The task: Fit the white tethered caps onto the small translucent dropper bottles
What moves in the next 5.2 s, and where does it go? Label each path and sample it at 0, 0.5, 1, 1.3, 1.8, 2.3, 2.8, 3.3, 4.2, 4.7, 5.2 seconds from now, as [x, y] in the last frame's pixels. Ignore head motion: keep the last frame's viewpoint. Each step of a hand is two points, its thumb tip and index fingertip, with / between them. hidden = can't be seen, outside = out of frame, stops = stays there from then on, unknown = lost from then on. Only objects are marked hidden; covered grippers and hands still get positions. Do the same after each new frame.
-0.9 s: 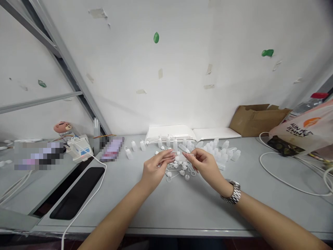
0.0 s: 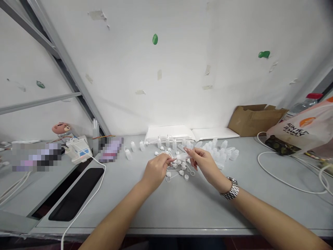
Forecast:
small translucent dropper bottle: [182, 157] [183, 157] [184, 153] [182, 157] [179, 158] [162, 152] [143, 149] [142, 149] [141, 152] stops
white tethered cap: [173, 159] [175, 159] [178, 153] [177, 157] [174, 159] [164, 149] [144, 146] [142, 146] [140, 149] stops
left hand: [169, 158]/[172, 164] [169, 159]/[172, 164] [169, 155]/[172, 153] [179, 162]/[179, 153] [178, 162]/[178, 155] [165, 152]/[165, 148] [146, 147]/[145, 147] [142, 150]/[139, 148] [151, 160]/[159, 152] [152, 160]/[156, 156] [157, 158]/[159, 156]
right hand: [187, 149]/[194, 161] [186, 150]/[191, 161] [191, 144]/[194, 162] [186, 149]/[186, 168] [184, 150]/[183, 167] [184, 150]/[180, 160] [186, 149]/[181, 159] [186, 148]/[181, 160] [190, 150]/[185, 151] [149, 137]/[145, 138] [144, 144]/[144, 141]

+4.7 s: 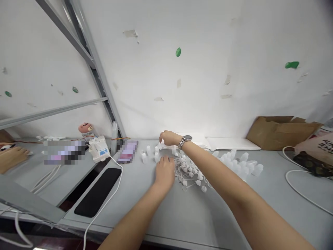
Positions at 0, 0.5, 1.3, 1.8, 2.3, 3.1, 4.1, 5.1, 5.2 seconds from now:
small translucent dropper bottle: hidden hidden hidden [208, 170] [208, 170] [199, 162] [193, 165] stops
white needle-tip cap: hidden hidden [182, 161] [169, 161] [172, 159] [176, 166] [178, 166] [179, 157] [179, 156]
left hand: [168, 166]/[171, 162] [173, 165]/[174, 163] [182, 157]/[185, 156] [171, 158]/[174, 154] [171, 154]/[175, 154] [182, 164]/[179, 165] [187, 161]/[188, 161] [177, 160]/[180, 154] [178, 159]/[179, 153]
right hand: [164, 142]/[160, 144] [159, 149]/[158, 145] [184, 163]/[181, 164] [218, 153]/[216, 154] [211, 159]/[207, 159] [201, 165]/[201, 163] [195, 168]/[192, 165] stops

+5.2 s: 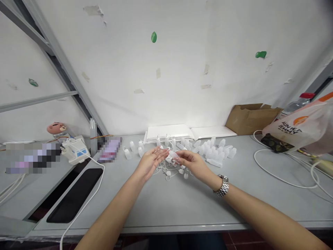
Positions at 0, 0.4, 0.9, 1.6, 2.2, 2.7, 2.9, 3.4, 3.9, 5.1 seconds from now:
small translucent dropper bottle: [173, 154] [174, 154] [176, 156] [176, 157] [175, 155] [175, 155] [175, 155] [176, 155] [177, 156] [180, 152]
white needle-tip cap: [162, 149] [166, 149] [169, 152] [170, 157] [169, 155] [169, 155] [170, 155] [169, 155] [171, 155] [174, 151]
left hand: [160, 151]/[162, 146] [166, 149]/[167, 146] [171, 155]/[171, 150] [168, 158]/[171, 154] [169, 156]/[170, 153] [170, 157]/[170, 154] [169, 156]/[170, 153] [167, 158]/[166, 148] [172, 156]/[167, 149] [171, 154]/[171, 151]
right hand: [176, 158]/[173, 156] [176, 157]/[173, 154] [176, 158]/[173, 155] [180, 158]/[175, 154] [179, 154]/[178, 153] [179, 153]/[178, 154] [178, 152]/[181, 160] [177, 155]/[179, 159] [181, 148]/[188, 166] [186, 144]/[190, 162]

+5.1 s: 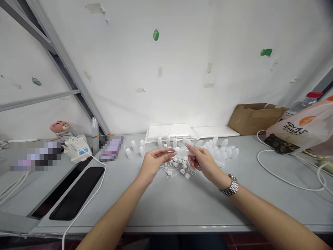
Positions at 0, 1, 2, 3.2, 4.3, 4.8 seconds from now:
small translucent dropper bottle: [182, 151] [182, 152] [182, 153] [182, 155] [180, 158] [181, 160]
white needle-tip cap: [175, 151] [174, 150] [175, 153] [176, 154] [175, 158] [175, 159]
left hand: [173, 153]/[173, 151] [167, 148]/[169, 149] [170, 153]/[172, 154] [172, 153]/[173, 155] [168, 158]/[175, 159] [167, 159]/[175, 159]
right hand: [187, 144]/[192, 162] [188, 146]/[193, 164] [187, 148]/[195, 164] [185, 152]/[196, 164] [185, 155]/[198, 164] [183, 155]/[194, 166]

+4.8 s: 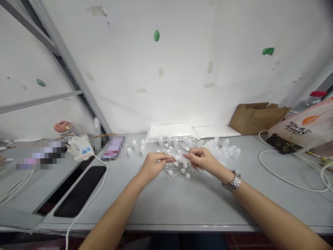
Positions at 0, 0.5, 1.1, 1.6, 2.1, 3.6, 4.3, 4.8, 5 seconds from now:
small translucent dropper bottle: [181, 159] [187, 148] [184, 148] [184, 149] [184, 149] hidden hidden hidden hidden
small translucent dropper bottle: hidden hidden hidden [198, 149] [197, 150] [180, 149] [177, 153] stops
left hand: [167, 159]/[175, 159] [162, 150]/[164, 144] [167, 157]/[170, 152] [170, 161]/[170, 159] [171, 174]/[171, 171] [169, 152]/[166, 153] [172, 154]/[169, 147] stops
right hand: [184, 155]/[194, 165] [189, 145]/[189, 147] [185, 152]/[187, 153] [201, 143]/[199, 143] [203, 149]/[200, 152] [187, 147]/[187, 148] [180, 156]/[184, 154] [179, 157]/[182, 157] [178, 158]/[181, 158]

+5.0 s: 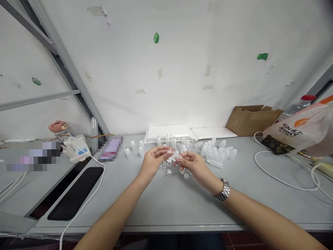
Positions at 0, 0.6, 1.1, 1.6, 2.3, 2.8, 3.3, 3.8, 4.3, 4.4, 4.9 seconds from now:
small translucent dropper bottle: [176, 156] [179, 149] [180, 148] [176, 152] [176, 156] [176, 156] [175, 156] [178, 157] [177, 157] [177, 157] [180, 158]
white tethered cap: hidden [169, 171] [170, 166] [165, 152] [168, 155] [169, 155] [169, 156] [171, 156] [171, 157] [171, 156] [174, 159]
left hand: [172, 153]/[169, 149] [173, 176]/[169, 167] [171, 167]/[169, 165] [167, 154]/[164, 153] [168, 157]/[169, 153] [168, 156]/[171, 152] [166, 156]/[170, 154] [166, 158]/[172, 153] [167, 157]/[172, 154] [166, 158]/[173, 155] [171, 160]/[176, 156]
right hand: [177, 158]/[179, 159] [184, 150]/[183, 155] [184, 150]/[184, 154] [181, 155]/[181, 156] [178, 159]/[180, 157] [180, 160]/[181, 155] [179, 157]/[180, 157] [181, 150]/[182, 165] [180, 153]/[178, 158] [180, 152]/[180, 161] [183, 150]/[180, 158]

